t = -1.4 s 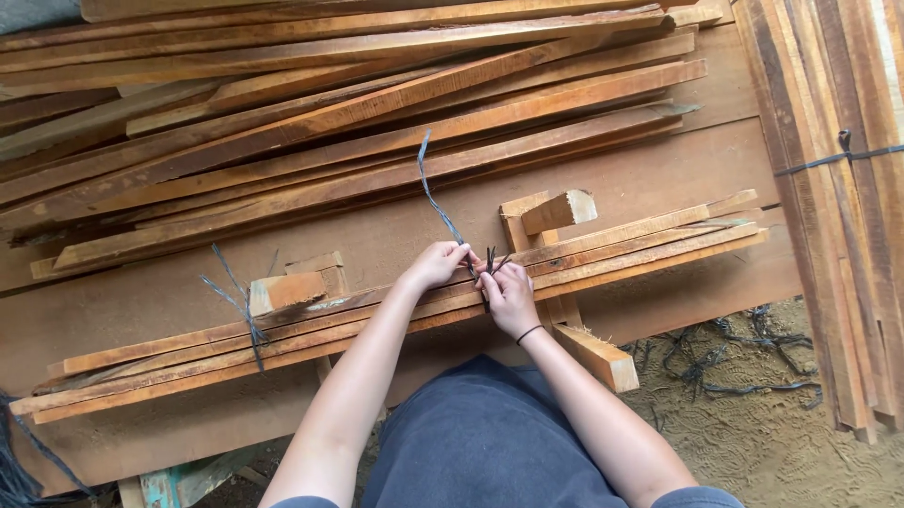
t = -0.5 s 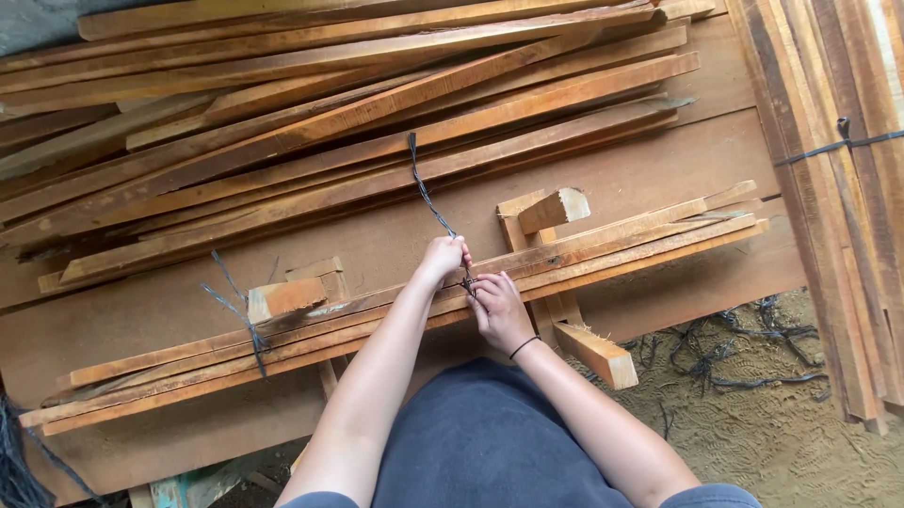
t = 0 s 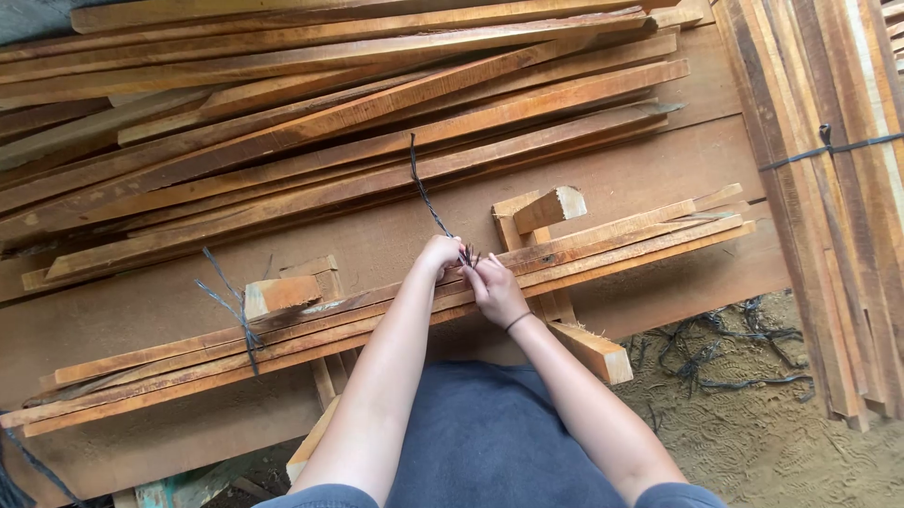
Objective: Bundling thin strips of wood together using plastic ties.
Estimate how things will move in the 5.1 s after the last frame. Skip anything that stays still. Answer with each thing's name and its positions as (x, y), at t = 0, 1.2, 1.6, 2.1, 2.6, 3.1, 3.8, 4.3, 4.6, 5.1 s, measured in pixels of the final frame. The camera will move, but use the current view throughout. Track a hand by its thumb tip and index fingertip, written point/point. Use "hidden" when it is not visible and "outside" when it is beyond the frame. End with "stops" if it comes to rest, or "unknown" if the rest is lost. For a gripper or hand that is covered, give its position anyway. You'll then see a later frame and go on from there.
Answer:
left hand: (457, 240)/(466, 254) (456, 232)/(466, 247) (445, 229)/(456, 240) (449, 229)/(460, 225) (451, 259)/(454, 256) (459, 252)/(461, 249) (460, 253)/(463, 248) (458, 250)/(462, 248) (457, 252)/(463, 250) (445, 249)/(446, 248)
right hand: (465, 269)/(466, 280) (455, 287)/(461, 297) (460, 241)/(464, 236) (459, 250)/(457, 252) (463, 242)/(462, 250) (466, 253)/(466, 241) (468, 260)/(472, 265) (469, 262)/(467, 251) (472, 256)/(461, 251) (479, 280)/(474, 278)

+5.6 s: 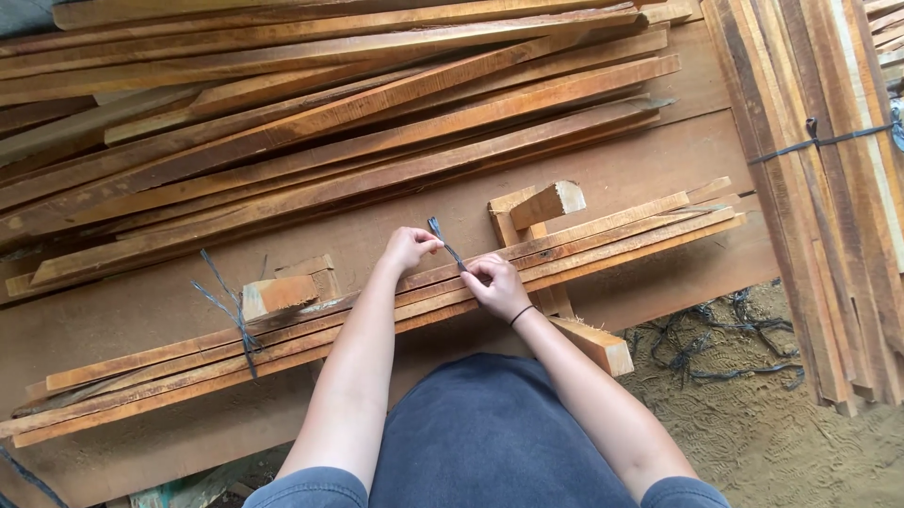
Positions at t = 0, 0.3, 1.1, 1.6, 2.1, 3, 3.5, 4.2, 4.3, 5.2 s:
tied bundle of wood strips: (387, 310) (387, 310) (415, 294) (410, 309) (424, 354) (431, 371) (430, 371) (414, 378) (414, 387) (358, 343)
dark plastic tie: (459, 262) (464, 269) (471, 268) (471, 268) (476, 303) (480, 325) (482, 329) (477, 346) (481, 352) (484, 286)
left hand: (440, 249)/(440, 247) (438, 247)/(438, 246) (380, 252)/(381, 265) (383, 271)/(376, 290) (383, 319)/(380, 328) (382, 346)/(381, 360) (389, 347)/(388, 355) (361, 398)/(383, 396) (342, 389)/(377, 389) (338, 347)/(354, 327)
right hand: (465, 276)/(470, 281) (467, 296)/(477, 294) (448, 208)/(466, 232) (437, 250)/(471, 264) (465, 308)/(480, 300) (473, 332)/(496, 329) (475, 330)/(491, 326) (388, 360)/(421, 344) (393, 375)/(412, 347) (419, 358)/(398, 288)

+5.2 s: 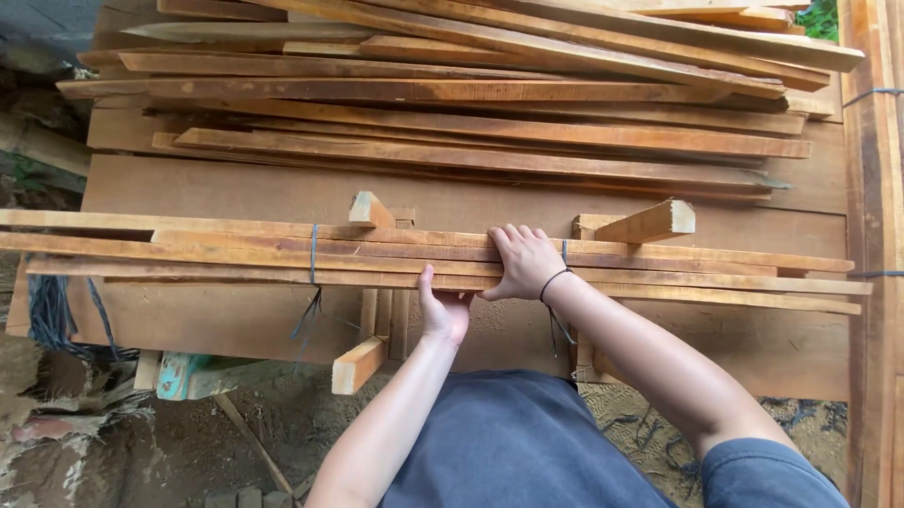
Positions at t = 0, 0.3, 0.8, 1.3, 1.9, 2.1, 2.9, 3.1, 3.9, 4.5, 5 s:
tied bundle of wood strips: (445, 260) (464, 254) (466, 256) (467, 257) (468, 303) (473, 304) (464, 302) (465, 303) (471, 270) (475, 264) (472, 262)
dark plastic tie: (564, 268) (552, 254) (548, 249) (551, 289) (556, 307) (556, 307) (554, 322) (557, 324) (576, 261) (561, 251) (562, 245)
left hand: (424, 259)/(433, 258) (428, 235)/(433, 255) (423, 233)/(433, 257) (428, 235)/(439, 260) (426, 293)/(437, 304) (438, 295)/(434, 306) (436, 294)/(440, 298) (433, 291)/(442, 296) (407, 271)/(435, 264) (439, 260)/(445, 286) (438, 258)/(449, 283)
right hand: (488, 301)/(493, 231) (479, 291)/(489, 231) (472, 279)/(484, 229) (471, 257)/(498, 252) (486, 332)/(498, 283) (491, 330)/(498, 284) (474, 304)/(482, 296) (475, 315)/(486, 294) (499, 307)/(503, 240) (498, 299)/(496, 237) (483, 288)/(493, 232)

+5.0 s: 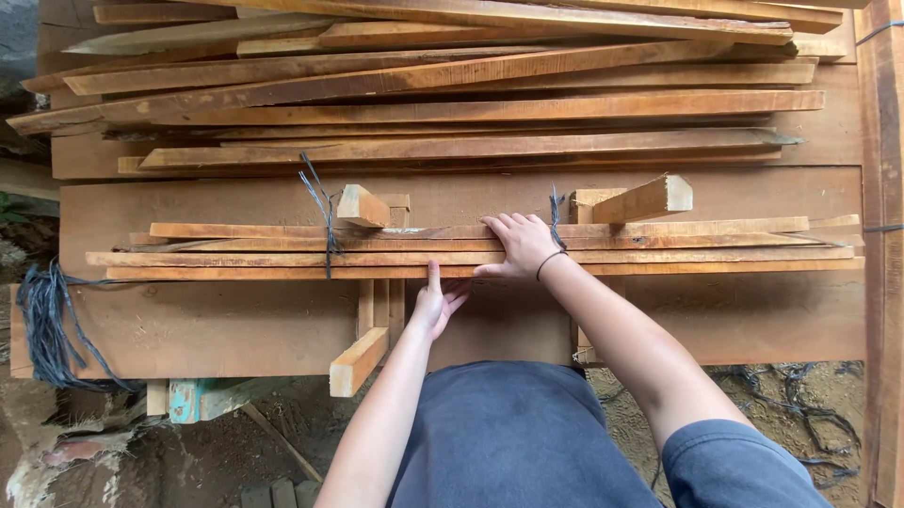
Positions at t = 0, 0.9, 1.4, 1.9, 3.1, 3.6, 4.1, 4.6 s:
tied bundle of wood strips: (466, 251) (464, 246) (467, 252) (487, 282) (858, 275) (890, 209) outside outside
dark plastic tie: (555, 226) (552, 239) (555, 247) (642, 300) outside (889, 324) (898, 285) (885, 271)
left hand: (431, 251)/(446, 274) (373, 246)/(407, 238) (341, 266)/(368, 254) (344, 329)/(362, 302) (805, 176)/(754, 168) (892, 124)/(831, 112) outside outside/(854, 89)
right hand: (479, 276)/(484, 219) (494, 201)/(523, 219) (498, 213)/(513, 228) (580, 257)/(580, 260) outside/(879, 373) outside/(851, 294) outside/(858, 269) (888, 278)/outside

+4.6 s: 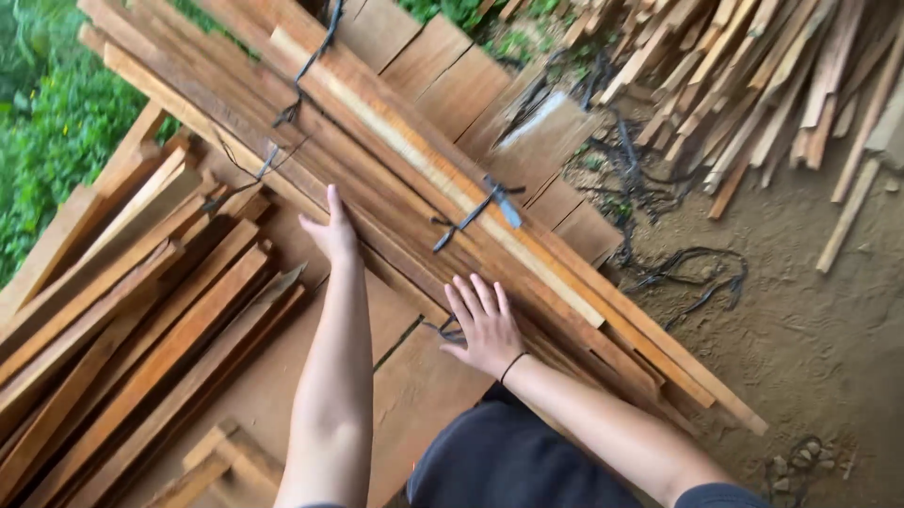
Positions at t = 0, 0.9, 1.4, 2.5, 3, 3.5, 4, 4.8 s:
tied bundle of wood strips: (381, 254) (411, 227) (399, 235) (399, 231) (402, 232) (398, 230) (399, 222) (395, 216)
dark plastic tie: (446, 332) (454, 280) (450, 288) (456, 284) (458, 283) (461, 284) (459, 281) (456, 270)
left hand: (334, 187)/(301, 214) (385, 169)/(352, 199) (389, 189)/(348, 216) (375, 191)/(341, 205) (370, 196)/(350, 209) (351, 197)/(341, 214) (357, 198)/(352, 204) (360, 221)/(340, 223)
right hand: (443, 349)/(447, 287) (450, 306)/(466, 253) (458, 301)/(465, 258) (471, 324)/(468, 264) (471, 324)/(468, 260) (468, 327)/(465, 259) (462, 306)/(455, 271) (461, 313)/(455, 267)

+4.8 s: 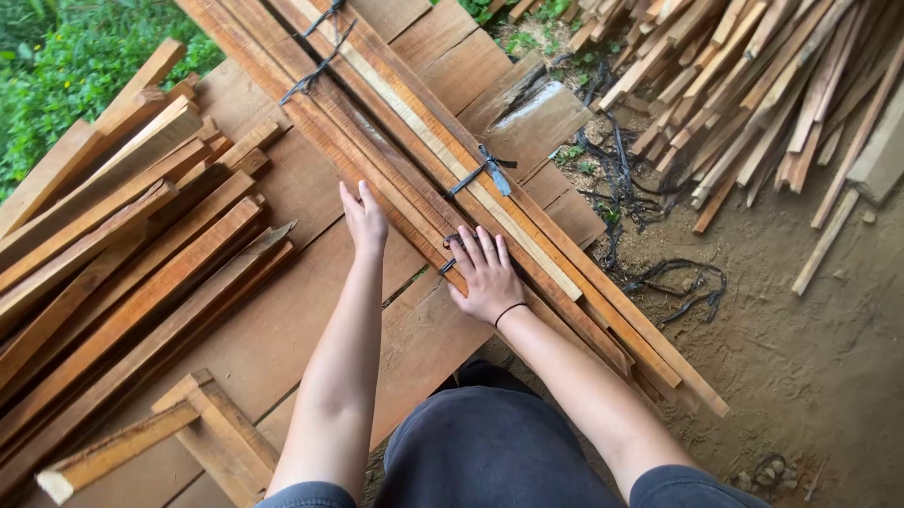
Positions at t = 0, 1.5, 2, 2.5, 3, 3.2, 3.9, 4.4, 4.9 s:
tied bundle of wood strips: (395, 190) (451, 133) stops
dark plastic tie: (449, 250) (465, 192) stops
thin wood strip with pointed tip: (148, 343) (148, 343) (148, 343) (148, 343) (148, 343) (148, 343) (148, 343) (145, 420) (152, 418)
left hand: (363, 183)/(341, 184) outside outside outside outside outside outside (89, 497)/(74, 477) (94, 491)/(80, 482)
right hand: (451, 287)/(451, 240) outside outside/(103, 507) outside/(107, 493) (123, 474)/(140, 461) (113, 478)/(131, 465) outside/(112, 492) (130, 445)/(117, 413) (133, 430)/(118, 417)

